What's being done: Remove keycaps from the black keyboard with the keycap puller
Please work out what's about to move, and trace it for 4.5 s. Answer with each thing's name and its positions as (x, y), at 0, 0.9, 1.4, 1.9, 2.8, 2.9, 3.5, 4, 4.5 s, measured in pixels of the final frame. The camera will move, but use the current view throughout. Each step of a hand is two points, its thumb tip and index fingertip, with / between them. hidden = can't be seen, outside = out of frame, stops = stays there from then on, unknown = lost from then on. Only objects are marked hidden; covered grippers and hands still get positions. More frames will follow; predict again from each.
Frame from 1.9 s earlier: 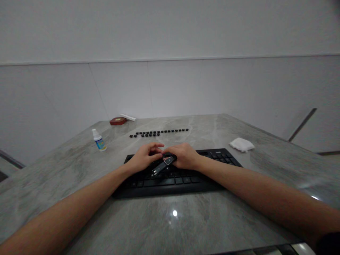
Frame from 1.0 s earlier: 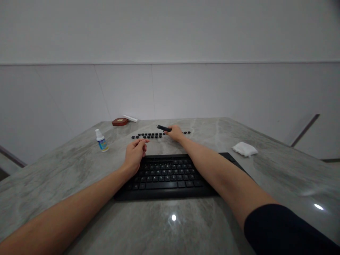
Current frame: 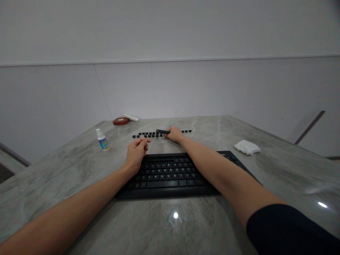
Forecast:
black keycap puller: (164, 132) (167, 124) (185, 121) (198, 161) (202, 150) (201, 153) (202, 162) (202, 170) (202, 161)
left hand: (149, 141)/(150, 142) (145, 140)/(147, 141) (166, 162)/(169, 165) (169, 168)/(178, 166) (170, 164)/(176, 162) (170, 165)/(176, 165) (170, 166)/(176, 167) (170, 166)/(176, 168) (170, 166)/(178, 162)
right hand: (165, 136)/(167, 136) (169, 129)/(166, 128) (171, 123)/(172, 137) (181, 157)/(183, 161) (184, 150)/(182, 152) (184, 154)/(182, 156) (188, 160)/(185, 160) (187, 166)/(185, 165) (187, 159)/(187, 161)

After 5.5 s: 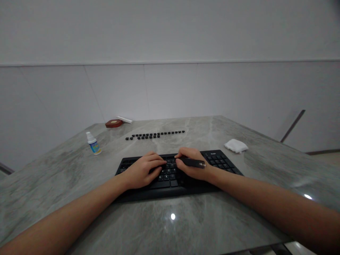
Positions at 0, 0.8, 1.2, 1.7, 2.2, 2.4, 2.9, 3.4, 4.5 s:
black keycap puller: (192, 163) (191, 167) (191, 149) (191, 150) (186, 151) (186, 156) (184, 160) (173, 159) (173, 150)
right hand: (178, 160)/(178, 163) (176, 163)/(176, 163) (178, 152)/(183, 158) (175, 157)/(173, 158) (175, 157)/(172, 158) (175, 160)/(171, 160) (176, 160)/(172, 160) (175, 161)/(175, 164) (173, 159)/(172, 163)

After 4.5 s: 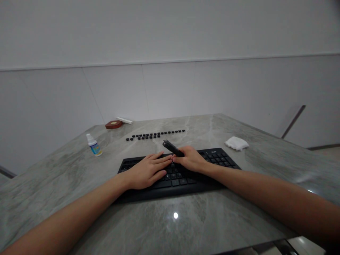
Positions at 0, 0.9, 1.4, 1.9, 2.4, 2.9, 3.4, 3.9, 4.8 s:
black keycap puller: (174, 149) (173, 164) (175, 161) (189, 160) (188, 170) (184, 172) (181, 167) (172, 169) (170, 150)
left hand: (166, 173)/(175, 160) (164, 172)/(172, 158) (164, 172)/(173, 171) (165, 172)/(175, 161) (163, 168)/(170, 165) (163, 168)/(169, 166) (163, 168)/(170, 162) (162, 168)/(171, 160) (165, 172)/(174, 160)

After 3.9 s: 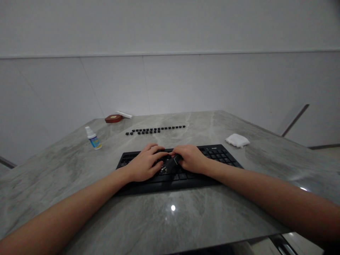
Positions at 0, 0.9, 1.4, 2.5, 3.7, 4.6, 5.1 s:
black keycap puller: (172, 164) (171, 145) (172, 142) (168, 154) (173, 144) (175, 148) (175, 150)
right hand: (178, 158)/(171, 157) (174, 155)/(174, 157) (174, 154)/(171, 154) (175, 157)/(173, 159) (175, 153)/(174, 156) (175, 153)/(176, 158) (180, 154)/(178, 158)

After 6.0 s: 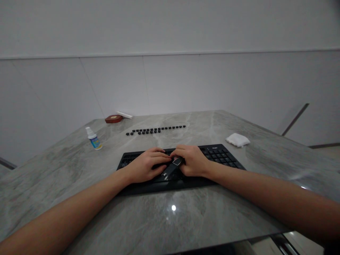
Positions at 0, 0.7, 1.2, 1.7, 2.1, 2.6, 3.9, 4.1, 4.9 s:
black keycap puller: (173, 167) (170, 164) (180, 142) (171, 168) (169, 110) (164, 125) (159, 129) stops
black keycap: hidden hidden hidden (165, 157) (166, 116) (163, 129) stops
left hand: (166, 167)/(174, 161) (164, 164)/(171, 158) (165, 162)/(165, 159) (165, 162)/(166, 154) (156, 148)/(154, 135) (155, 150)/(158, 141) (156, 151)/(160, 145) stops
right hand: (179, 163)/(171, 159) (176, 161)/(173, 163) (175, 147)/(177, 152) (171, 161)/(167, 156) (165, 117)/(169, 119) (165, 130)/(166, 129) (164, 133)/(161, 133) (163, 133)/(161, 133) (165, 131)/(164, 130)

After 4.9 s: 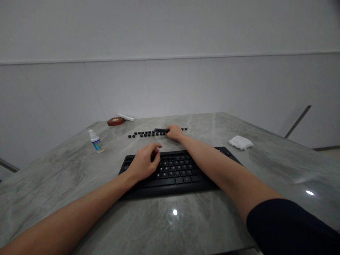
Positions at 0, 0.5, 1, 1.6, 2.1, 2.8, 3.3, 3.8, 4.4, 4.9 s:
black keycap puller: (162, 130) (162, 131) (167, 120) (206, 145) (200, 151) (197, 156) (198, 160) (198, 152) (200, 149) (200, 150)
left hand: (158, 154)/(163, 148) (158, 154)/(163, 148) (159, 155)/(163, 153) (169, 168)/(176, 165) (173, 189)/(176, 166) (173, 185)/(178, 162) (174, 185)/(178, 161) stops
right hand: (167, 133)/(166, 133) (166, 133)/(165, 133) (166, 124)/(168, 126) (184, 151)/(187, 153) (186, 155)/(183, 149) (186, 155)/(182, 148) (187, 159)/(181, 152) (183, 156)/(183, 155) (184, 155)/(181, 154) (184, 156)/(183, 156)

